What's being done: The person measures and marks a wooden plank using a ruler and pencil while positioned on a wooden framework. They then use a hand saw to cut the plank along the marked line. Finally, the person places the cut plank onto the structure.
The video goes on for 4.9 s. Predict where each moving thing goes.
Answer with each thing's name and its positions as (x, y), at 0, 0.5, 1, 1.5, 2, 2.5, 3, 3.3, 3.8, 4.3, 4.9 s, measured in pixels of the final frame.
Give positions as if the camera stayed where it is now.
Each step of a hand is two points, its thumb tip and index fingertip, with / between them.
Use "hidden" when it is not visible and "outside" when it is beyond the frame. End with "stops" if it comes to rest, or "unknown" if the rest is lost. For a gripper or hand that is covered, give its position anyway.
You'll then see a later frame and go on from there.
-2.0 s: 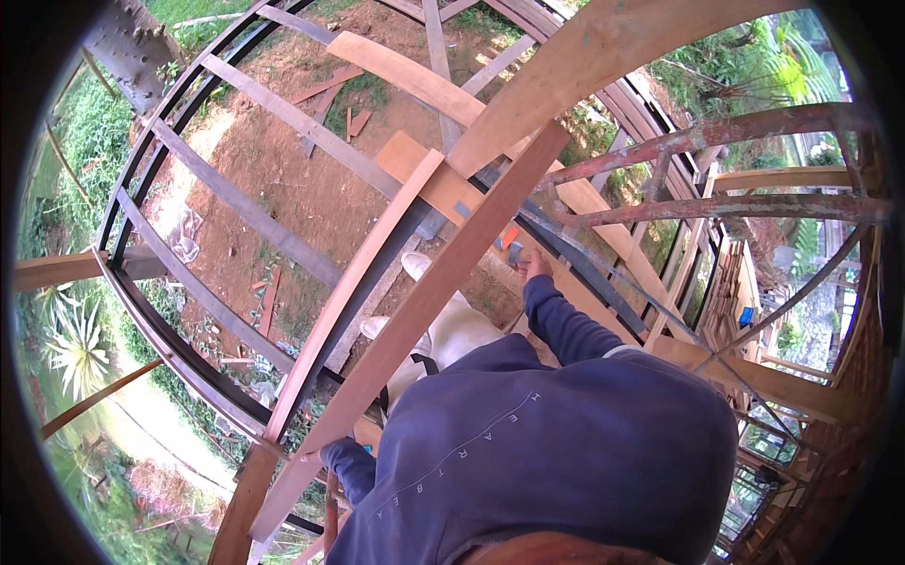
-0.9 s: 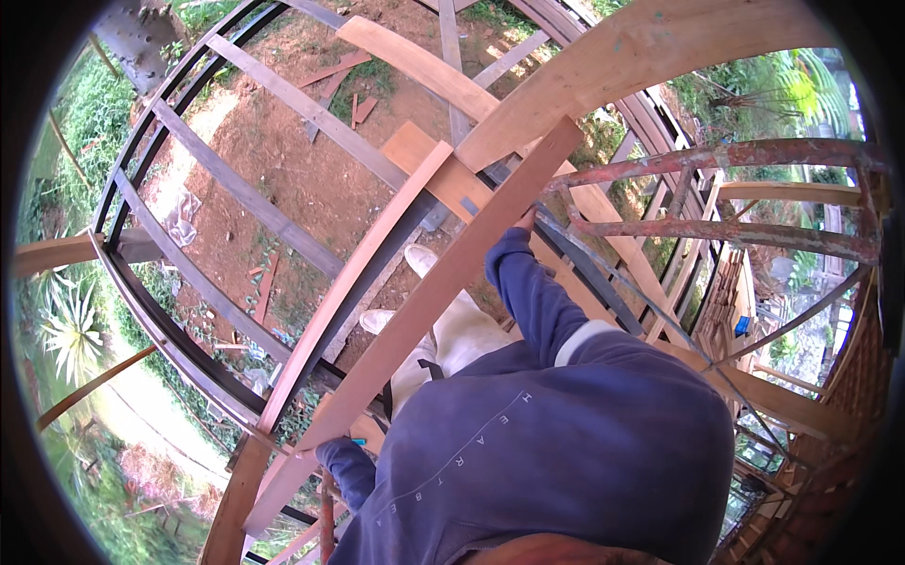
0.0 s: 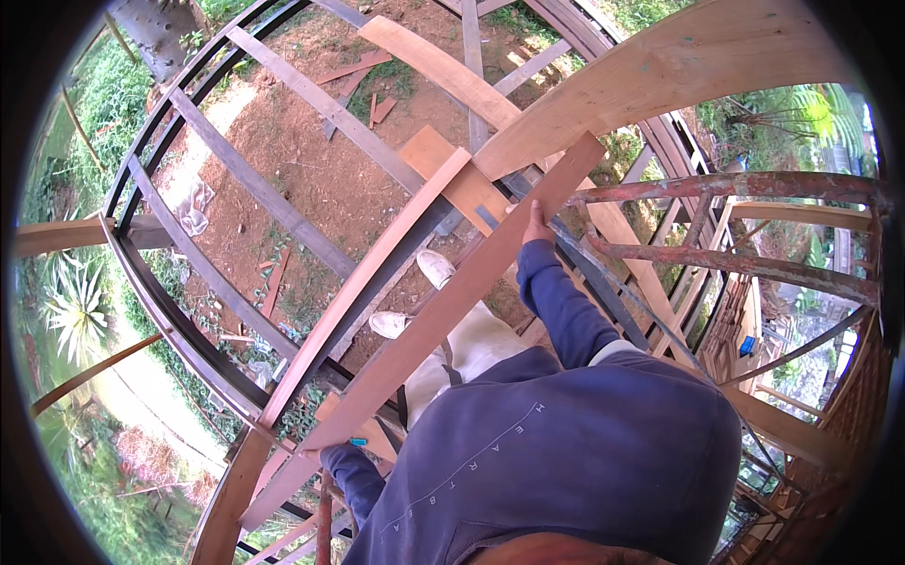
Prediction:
long reddish-brown wooden plank: (430, 322) (450, 335) (414, 394) (394, 383) (381, 378) (379, 379) (376, 381) (435, 318) (426, 330) (428, 325) (429, 323)
left hand: (294, 434)/(320, 412) (309, 443)/(333, 415) (362, 457)/(381, 429) (346, 451)/(348, 425) (334, 440)/(339, 411) (331, 441)/(337, 416) (326, 452)/(334, 424) unknown
right hand: (531, 200)/(523, 217) (562, 197)/(557, 209) (550, 191)/(532, 213) (534, 198)/(522, 219) (522, 198)/(509, 219) (518, 197)/(502, 219) (526, 204)/(500, 225) (540, 192)/(522, 204) (527, 206)/(524, 226) (553, 219)/(527, 228) (541, 224)/(523, 216)

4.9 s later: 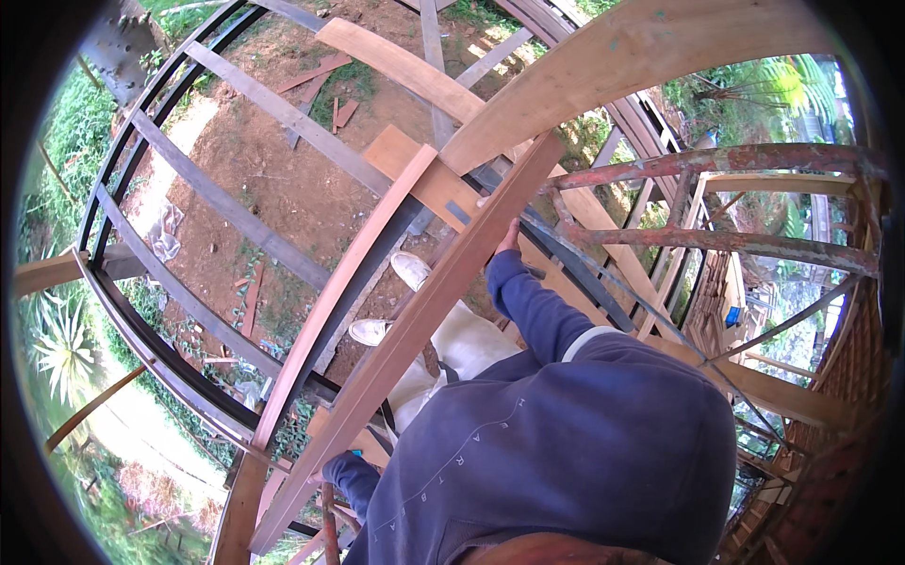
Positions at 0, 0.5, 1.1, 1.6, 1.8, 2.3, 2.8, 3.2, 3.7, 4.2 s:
long reddish-brown wooden plank: (410, 329) (407, 329) (404, 329) (404, 325) (409, 324) (391, 342) (324, 408) (308, 436) (308, 435) (302, 410)
right hand: (516, 218)/(496, 211) (548, 233)/(511, 237) (534, 230)/(497, 222) (525, 215)/(486, 210) (538, 224)/(497, 219) (479, 217)/(473, 231) (407, 357)/(343, 339) (389, 344)/(348, 334) (395, 345)/(352, 338) (378, 334)/(341, 326)

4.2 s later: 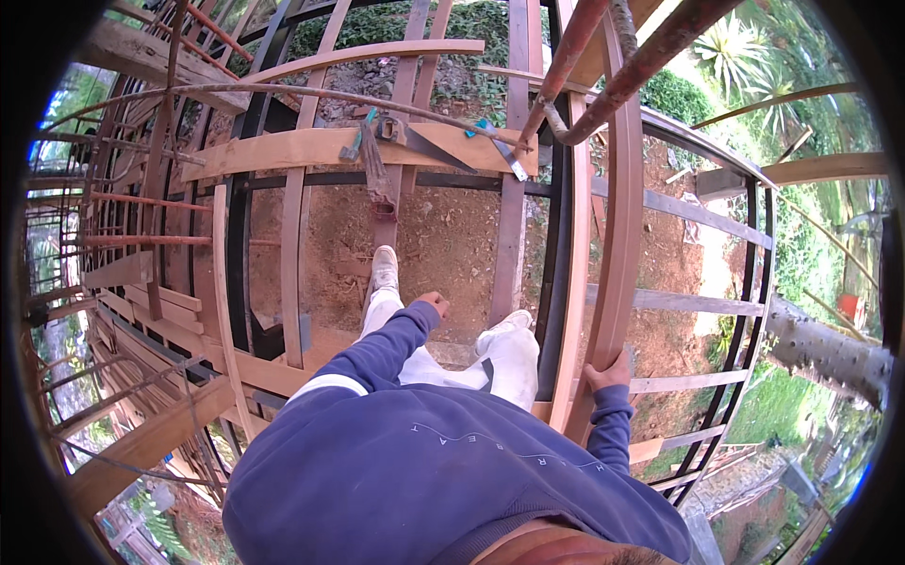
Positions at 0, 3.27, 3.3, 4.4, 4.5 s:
long reddish-brown wooden plank: (619, 240) (630, 384) stops
dark-handled hatchet: hidden (428, 395) (432, 400) (529, 474) (515, 474)
left hand: (444, 302)/(441, 305) (637, 224)/(663, 245) (636, 226)/(662, 248) (628, 220)/(662, 246) (629, 220)/(662, 246)
right hand: (588, 364)/(618, 352) (428, 387)/(421, 388) (433, 391)/(427, 390) (540, 481)/(538, 478) (530, 475)/(523, 476)

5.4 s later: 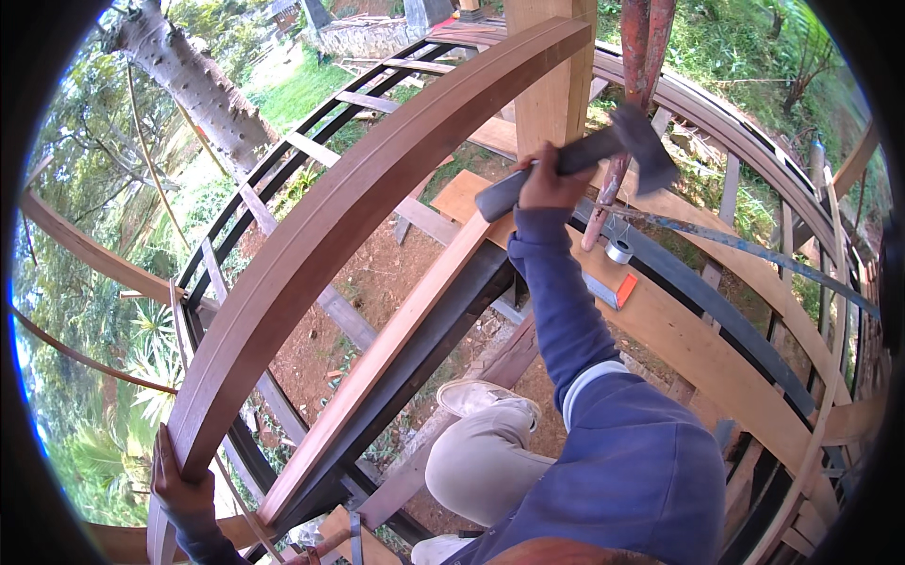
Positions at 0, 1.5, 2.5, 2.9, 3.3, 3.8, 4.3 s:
long reddish-brown wooden plank: (308, 233) (306, 235) (197, 414) (175, 402) (169, 417) (184, 484) (185, 492)
dark-handled hatchet: (580, 157) (527, 131) (368, 368) (265, 447) (207, 507) outside outside
left hand: (190, 475)/(159, 425) (188, 465)/(158, 419) (212, 431)/(178, 400) (192, 391)/(189, 381) (197, 385)/(188, 372) (204, 429)/(177, 408) (203, 429)/(179, 409)
right hand: (545, 145)/(564, 150) (507, 149)/(529, 145) (394, 374)/(379, 360) (308, 448)/(289, 435) (233, 515)/(220, 504) outside outside

